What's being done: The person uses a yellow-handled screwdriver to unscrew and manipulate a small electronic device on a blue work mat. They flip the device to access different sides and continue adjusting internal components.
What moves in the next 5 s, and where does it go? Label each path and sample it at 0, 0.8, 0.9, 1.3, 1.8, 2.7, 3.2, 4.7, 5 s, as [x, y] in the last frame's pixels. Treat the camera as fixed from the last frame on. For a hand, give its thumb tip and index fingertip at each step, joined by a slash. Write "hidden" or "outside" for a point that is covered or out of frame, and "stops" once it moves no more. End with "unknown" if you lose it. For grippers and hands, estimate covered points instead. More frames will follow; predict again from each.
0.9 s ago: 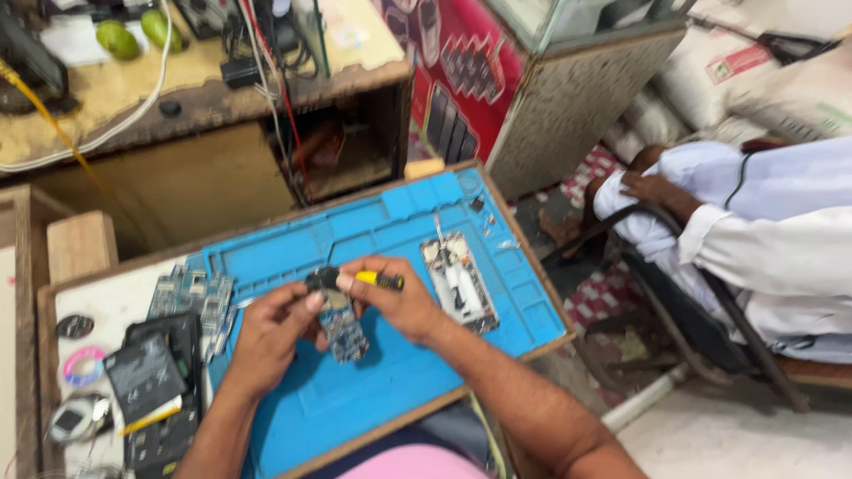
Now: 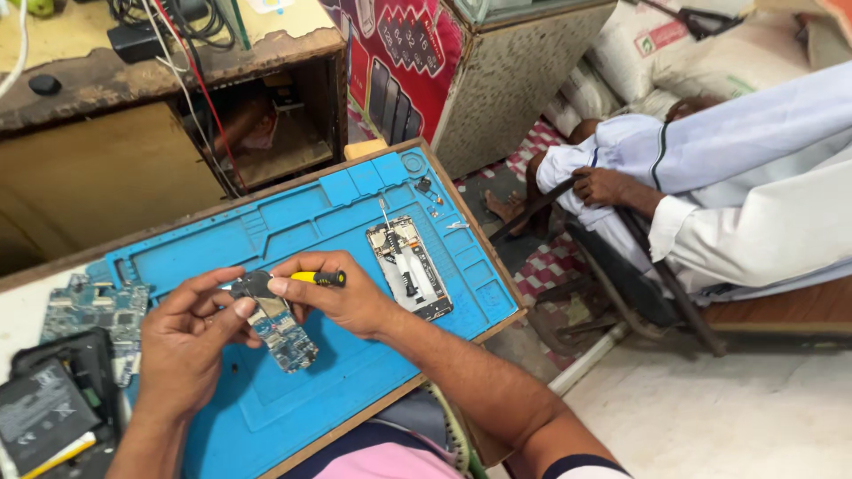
blue phone circuit board with black end: [274, 323] [289, 298] [283, 307] [274, 313] [270, 313] [279, 318] [286, 313] [294, 310] [283, 304]
yellow-handled screwdriver: [313, 278] [342, 278] [334, 287] [329, 292] [324, 291] [327, 277] [329, 276] [340, 280] [329, 277]
left hand: [246, 305]/[240, 272] [251, 300]/[257, 275] [246, 302]/[255, 275] [238, 314]/[236, 275] [254, 315]/[240, 268] [254, 299]/[257, 266] [260, 302]/[264, 268] [268, 293]/[270, 272] [253, 296]/[260, 270]
right hand: [278, 284]/[266, 283] [312, 279]/[309, 277] [303, 285]/[302, 287] [292, 287]/[290, 292] [286, 289]/[286, 293] [289, 278]/[286, 288] [291, 276]/[284, 285] [304, 289]/[307, 292] [290, 279]/[291, 286]

